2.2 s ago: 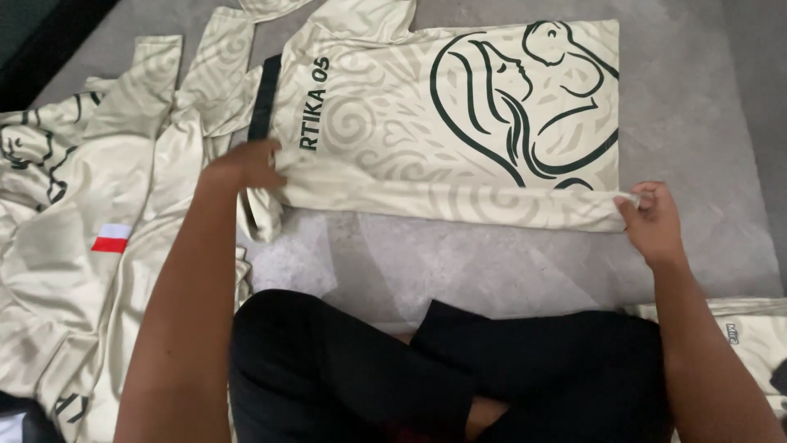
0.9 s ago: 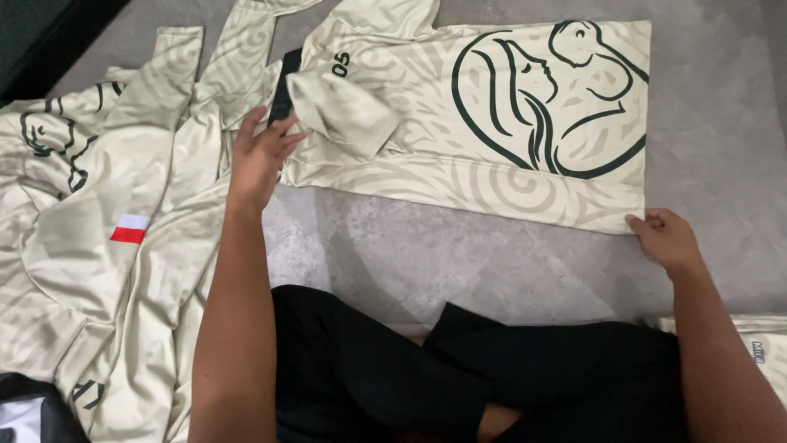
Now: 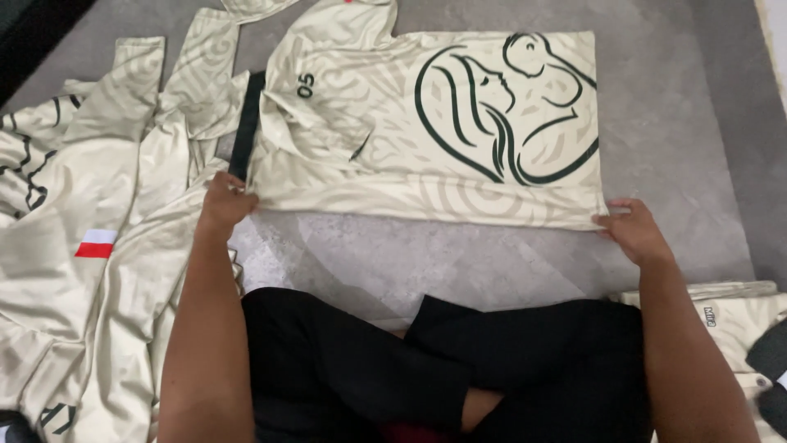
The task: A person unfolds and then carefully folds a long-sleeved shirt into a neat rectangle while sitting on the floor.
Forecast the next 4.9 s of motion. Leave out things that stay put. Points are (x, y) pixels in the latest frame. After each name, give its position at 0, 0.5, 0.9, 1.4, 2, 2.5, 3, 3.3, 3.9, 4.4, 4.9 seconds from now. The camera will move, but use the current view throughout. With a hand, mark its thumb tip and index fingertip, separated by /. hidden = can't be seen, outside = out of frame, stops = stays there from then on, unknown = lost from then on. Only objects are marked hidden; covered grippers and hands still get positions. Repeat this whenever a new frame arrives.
cream long-sleeved shirt with mother-and-baby print: (421, 128) (421, 162) (417, 157) (421, 151) (418, 160) (417, 162) (416, 161) (415, 161) (413, 161) (410, 154) (419, 152)
left hand: (251, 201)/(240, 187) (297, 202)/(295, 172) (337, 201)/(351, 186) (337, 175)/(342, 167) (267, 217)/(248, 210) (253, 224)/(254, 225) (262, 227)/(252, 197) (258, 232)/(250, 203) (300, 199)/(299, 171) (349, 195)/(342, 194) (428, 225)/(432, 198)
right hand: (598, 220)/(609, 207) (604, 234)/(609, 214) (588, 230)/(592, 222) (600, 208)/(599, 198) (564, 222)/(567, 219) (544, 238)/(549, 241) (538, 235)/(550, 245) (535, 235)/(548, 245) (538, 228)/(551, 241) (582, 207)/(580, 198) (548, 200)/(550, 173)

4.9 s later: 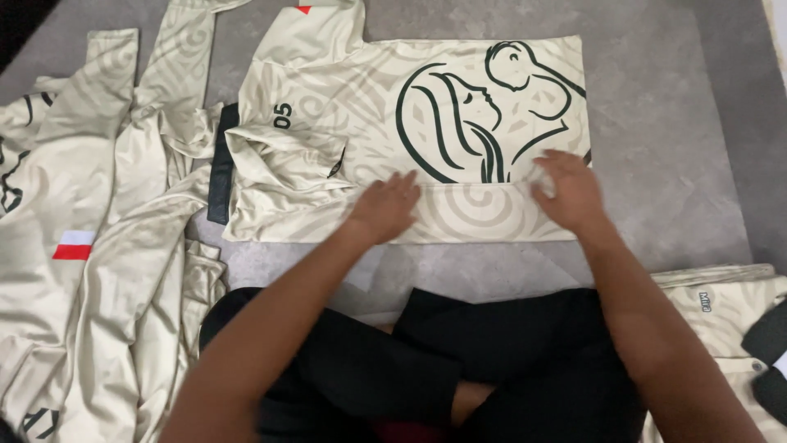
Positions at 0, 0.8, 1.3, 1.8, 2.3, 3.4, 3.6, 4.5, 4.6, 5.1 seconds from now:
cream long-sleeved shirt with mother-and-baby print: (402, 141) (405, 135) (402, 138) (404, 137) (403, 137) (402, 156) (401, 158) (394, 159) stops
left hand: (413, 217)/(417, 189) (450, 216)/(436, 175) (449, 217)/(436, 176) (449, 217)/(436, 177) (448, 219)/(436, 177) (286, 201)/(280, 183) (233, 233)/(226, 223) (222, 239)/(213, 230) stops
right hand: (536, 188)/(537, 160) (481, 234)/(463, 198) (533, 220)/(527, 180) (539, 226)/(528, 187) (494, 211)/(487, 169) (419, 220)/(422, 180) (416, 219)/(420, 180) stops

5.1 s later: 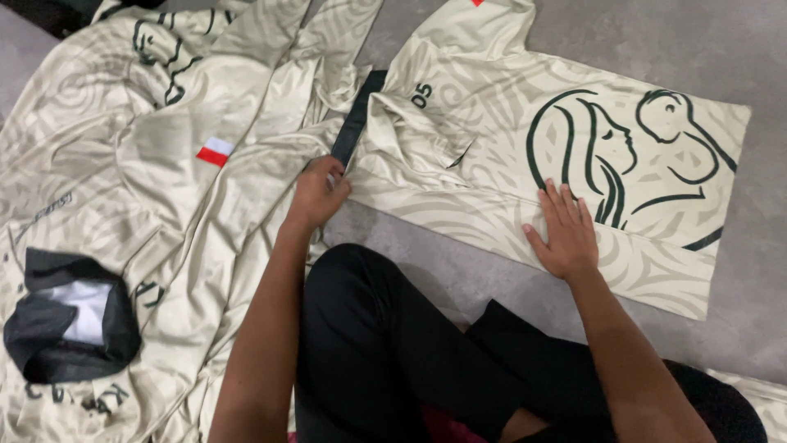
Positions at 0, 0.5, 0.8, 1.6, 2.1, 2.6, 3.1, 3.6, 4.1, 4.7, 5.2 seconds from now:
cream long-sleeved shirt with mother-and-baby print: (531, 166) (530, 161) (531, 158) (532, 160) (533, 160) (532, 161) (532, 164) (532, 161) (531, 159) (536, 153) (540, 152)
left hand: (348, 185)/(342, 173) (434, 174)/(459, 151) (437, 157)/(454, 154) (387, 144)/(384, 128) (371, 159)/(363, 157) (343, 182)/(334, 173) (346, 183)/(339, 181) (417, 185)/(403, 167) (525, 224)/(530, 207) (523, 217)/(528, 186) (525, 220)/(529, 188)
right hand: (523, 226)/(540, 192) (524, 226)/(540, 191) (525, 226)/(541, 191) (524, 225)/(541, 191) (525, 226)/(543, 192) (526, 225)/(542, 191) (525, 225)/(542, 193) (525, 224)/(541, 191) (526, 229)/(541, 189) (525, 226)/(542, 187) (647, 270)/(658, 228)

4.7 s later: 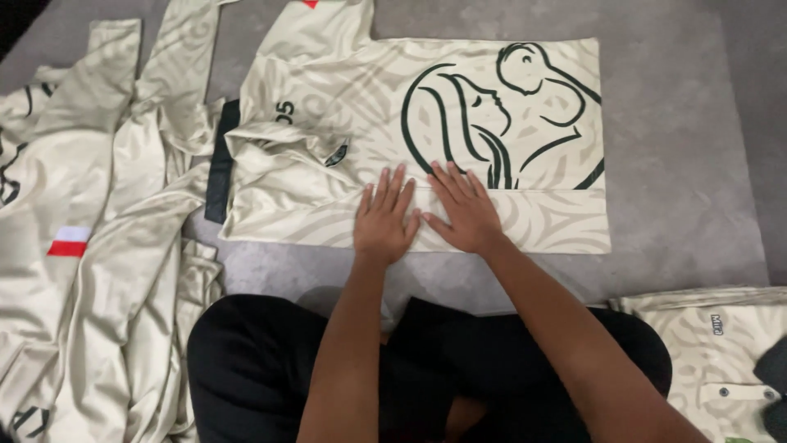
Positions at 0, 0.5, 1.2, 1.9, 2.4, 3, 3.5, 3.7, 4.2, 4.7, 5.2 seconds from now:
cream long-sleeved shirt with mother-and-baby print: (409, 145) (414, 143) (422, 143) (415, 146) (414, 148) (416, 146) (416, 159) (415, 169) (416, 171) (403, 169) (400, 165)
left hand: (417, 210)/(412, 179) (421, 213)/(416, 180) (423, 213)/(420, 177) (422, 212)/(419, 178) (423, 214)/(418, 180) (424, 213)/(421, 180) (424, 217)/(419, 183) (390, 190)/(383, 174) (260, 217)/(252, 241) (277, 216)/(271, 238) (276, 211)/(271, 237)
right hand: (423, 218)/(428, 176) (544, 227)/(542, 185) (502, 245)/(484, 211) (539, 236)/(547, 192) (553, 230)/(559, 193) (466, 245)/(476, 203) (420, 249)/(435, 209) (418, 254)/(434, 213) (416, 250)/(432, 209) (400, 215)/(409, 185) (363, 129)/(363, 122)

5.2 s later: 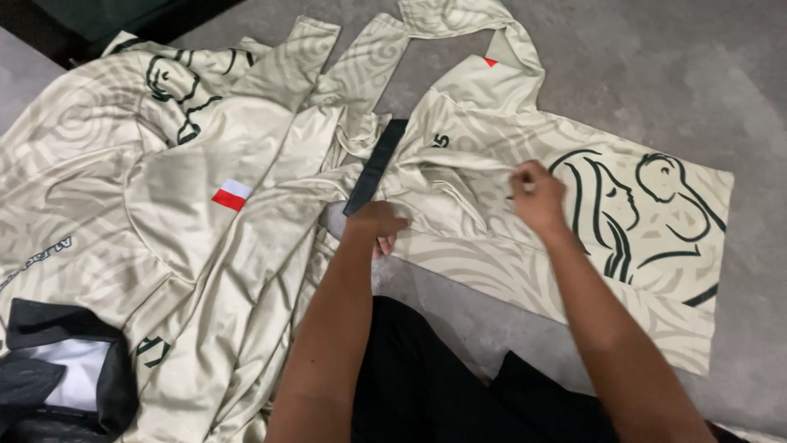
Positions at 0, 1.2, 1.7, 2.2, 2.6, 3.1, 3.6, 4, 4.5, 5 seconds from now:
cream long-sleeved shirt with mother-and-baby print: (541, 224) (536, 215) (543, 213) (554, 213) (541, 211) (544, 211) (542, 220) (549, 232) (550, 232) (533, 215)
left hand: (404, 224)/(390, 245) (400, 228)/(384, 212) (384, 219)/(384, 203) (384, 228)/(384, 215) (373, 226)/(368, 209) (366, 230)/(363, 214) (353, 241)/(359, 224) (353, 239)/(358, 229) (349, 239)/(357, 230) (372, 239)/(382, 233)
right hand: (515, 181)/(516, 175) (644, 300)/(643, 278) (665, 290)/(671, 288) (708, 339)/(711, 329) (675, 324)/(688, 328) (676, 326)/(680, 333) (700, 360)/(706, 345) (712, 355)/(704, 354) (702, 370)/(695, 361) (680, 354)/(678, 344)

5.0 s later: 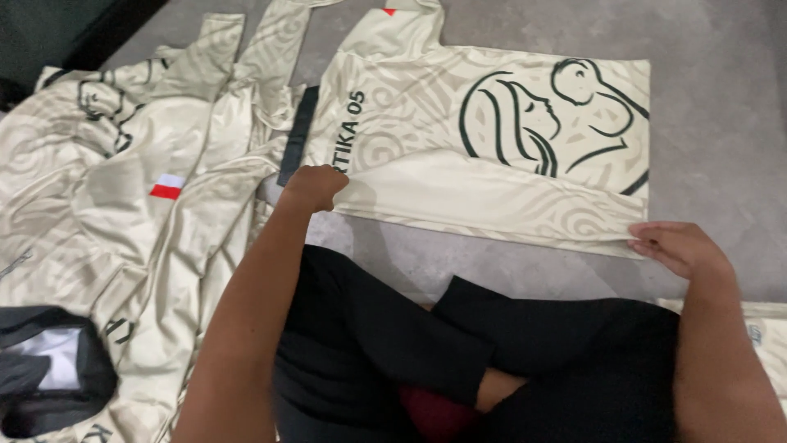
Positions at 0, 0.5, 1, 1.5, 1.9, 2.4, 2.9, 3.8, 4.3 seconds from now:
cream long-sleeved shirt with mother-and-baby print: (465, 143) (477, 136) (478, 138) (475, 142) (475, 145) (477, 145) (475, 141) (475, 139) (485, 131)
left hand: (320, 199)/(329, 192) (343, 196)/(352, 191) (338, 192)/(344, 190) (304, 191)/(307, 188) (298, 199)/(300, 191) (300, 200)/(299, 191) (326, 202)/(328, 190) (358, 193)/(348, 176) (507, 181)/(498, 149)
right hand: (637, 247)/(637, 239) (644, 230)/(640, 224) (657, 230)/(651, 219) (610, 217)/(613, 214) (568, 236)/(572, 244) (569, 231)/(574, 245) (562, 249)/(564, 241) (576, 215)/(580, 214) (544, 199)/(550, 169)

